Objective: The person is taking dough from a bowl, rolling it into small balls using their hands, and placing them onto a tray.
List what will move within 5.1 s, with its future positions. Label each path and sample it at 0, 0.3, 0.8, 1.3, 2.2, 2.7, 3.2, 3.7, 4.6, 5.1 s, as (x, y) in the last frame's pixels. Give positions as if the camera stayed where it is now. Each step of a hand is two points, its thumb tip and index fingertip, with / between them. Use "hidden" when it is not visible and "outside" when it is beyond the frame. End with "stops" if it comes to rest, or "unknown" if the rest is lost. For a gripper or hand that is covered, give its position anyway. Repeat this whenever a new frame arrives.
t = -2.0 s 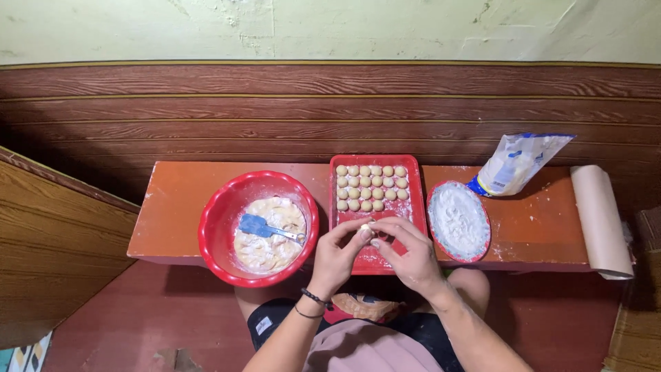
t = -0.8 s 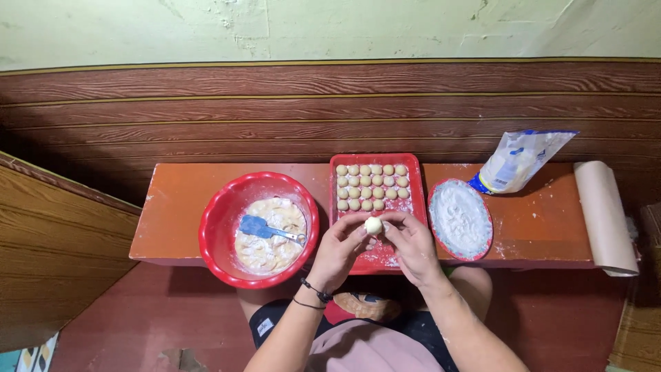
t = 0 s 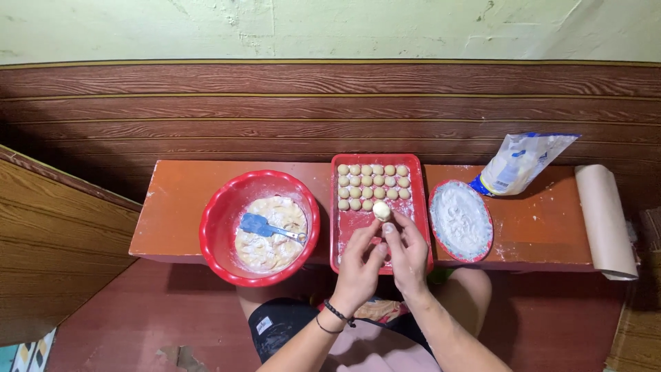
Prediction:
dough ball: (381, 211) (378, 220) (372, 226) (397, 237) (378, 238) (367, 238) (367, 235) (366, 232) (398, 257) (360, 243)
left hand: (383, 250)/(382, 222) (373, 232)/(368, 205) (369, 214)/(383, 211) (360, 213)/(365, 204) (354, 222)/(379, 219) (375, 225)/(370, 198) (332, 217)/(371, 203) (356, 219)/(370, 220) (329, 229)/(337, 241) (323, 227)/(326, 228)
right hand: (388, 231)/(390, 212) (385, 230)/(385, 219) (375, 238)/(373, 220) (397, 234)/(388, 217) (347, 238)/(348, 192) (367, 227)/(364, 187) (338, 261)/(343, 207) (371, 234)/(365, 213) (413, 268)/(409, 264) (361, 253)/(359, 241)

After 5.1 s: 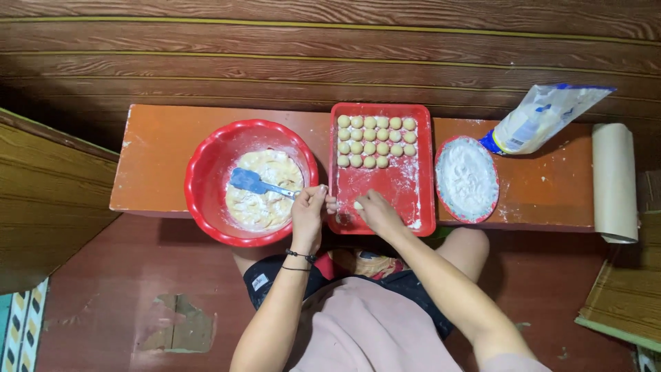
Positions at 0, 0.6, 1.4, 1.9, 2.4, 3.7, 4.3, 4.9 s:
dough ball: (358, 205) (362, 194) (376, 201) (390, 207) hidden (369, 203) hidden hidden
left hand: (322, 189)/(325, 190) (335, 190)/(338, 185) (344, 165)/(383, 168) (389, 189)/(394, 171) (349, 177)/(385, 168) (334, 170)/(375, 162) (324, 171)/(363, 154) (350, 178)/(383, 161)
right hand: (360, 215)/(358, 202) (368, 204)/(363, 186) (363, 202)/(372, 159) (407, 177)/(395, 133) (366, 191)/(375, 142) (354, 207)/(366, 158) (331, 263)/(331, 198) (354, 208)/(357, 149)

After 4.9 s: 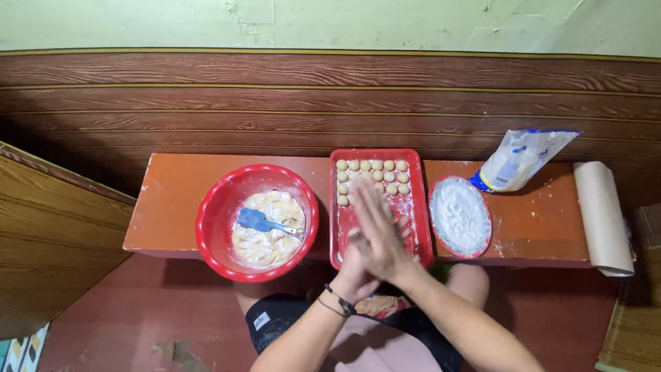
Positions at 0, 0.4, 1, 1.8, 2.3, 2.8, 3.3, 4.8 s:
left hand: (344, 208)/(374, 193) (329, 205)/(370, 191) (343, 200)/(355, 197) (336, 215)/(374, 198) (356, 213)/(362, 194) (369, 238)/(391, 237) (324, 214)/(365, 196) (359, 222)/(384, 214)
right hand: (348, 234)/(350, 183) (339, 255)/(330, 217) (361, 224)/(365, 178) (326, 291)/(321, 230) (369, 226)/(363, 184) (346, 248)/(347, 202) (328, 285)/(330, 232) (354, 234)/(358, 189)

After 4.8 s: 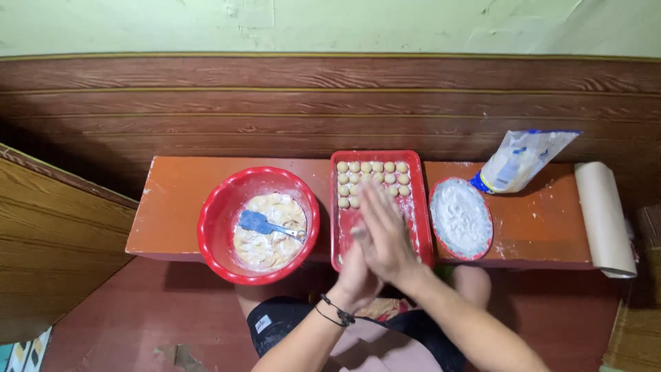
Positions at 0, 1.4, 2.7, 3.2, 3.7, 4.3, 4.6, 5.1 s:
left hand: (357, 222)/(382, 214) (332, 204)/(368, 193) (373, 229)/(383, 229) (376, 233)/(384, 229) (374, 239)/(380, 230) (372, 233)/(383, 227) (369, 230)/(379, 230) (365, 220)/(380, 212)
right hand: (352, 234)/(357, 189) (330, 276)/(335, 223) (375, 247)/(366, 224) (371, 254)/(363, 227) (372, 245)/(366, 225) (373, 250)/(365, 226) (371, 246)/(366, 227) (368, 214)/(372, 187)

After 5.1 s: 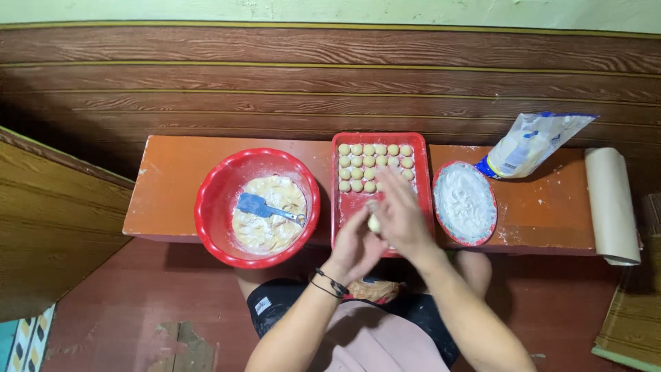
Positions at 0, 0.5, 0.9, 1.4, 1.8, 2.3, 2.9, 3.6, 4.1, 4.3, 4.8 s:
dough ball: (374, 222) (373, 221) (373, 220) (368, 238) (399, 212) (393, 192) (392, 191) (375, 185) stops
blue spatula: (264, 209) (264, 209) (264, 209) (264, 209) (264, 209) (264, 209) (264, 209) (264, 209) (256, 207) (258, 200) (259, 188)
left hand: (367, 207)/(383, 198) (347, 208)/(394, 198) (363, 204)/(380, 196) (359, 216)/(374, 232) (367, 239)/(360, 242) (365, 239)/(360, 248) (370, 246)/(364, 249) (337, 206)/(343, 204) (225, 233)/(217, 217) (235, 226)/(233, 214) (266, 209)/(248, 198)
right hand: (370, 200)/(375, 173) (330, 263)/(334, 210) (394, 197)/(380, 179) (362, 249)/(366, 227) (392, 219)/(392, 206) (388, 198)/(396, 188) (385, 198)/(396, 191) (340, 212)/(333, 196) (284, 219)/(287, 209) (288, 217)/(288, 207) (291, 209)/(283, 197)

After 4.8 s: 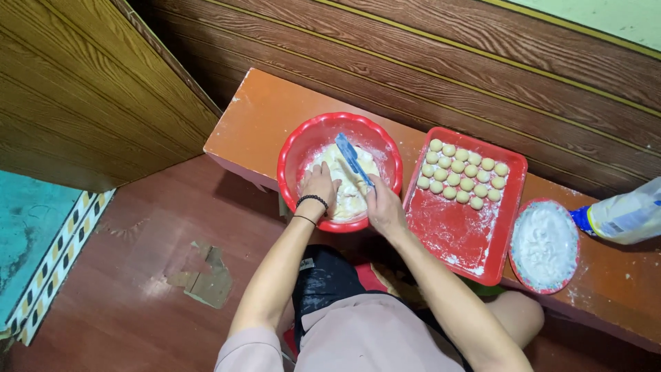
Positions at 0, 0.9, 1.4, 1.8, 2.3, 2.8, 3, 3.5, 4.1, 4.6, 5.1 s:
blue spatula: (352, 160) (349, 172) (336, 176) (334, 184) (335, 195) (342, 190) (348, 181) (351, 180) (358, 190) stops
piece of dough: hidden hidden hidden hidden hidden hidden hidden (317, 171) (353, 182) (327, 177) (337, 189)
left hand: (339, 181)/(323, 164) (325, 191)/(323, 183) (322, 182)/(323, 177) (322, 182)/(322, 177) (320, 180)/(320, 176) (311, 187)/(313, 182) (327, 201)/(325, 186) (326, 178)/(322, 169) (352, 188)/(347, 171) (330, 175)/(329, 167) (330, 165)/(338, 174)
right hand: (373, 192)/(367, 177) (366, 192)/(359, 182) (347, 194)/(343, 189) (347, 201)/(339, 203) (345, 205)/(337, 203) (369, 197)/(365, 196) (375, 196)/(368, 190) (372, 201)/(369, 187) (366, 184)/(365, 177) (374, 178)/(374, 170) (378, 183)/(371, 171)

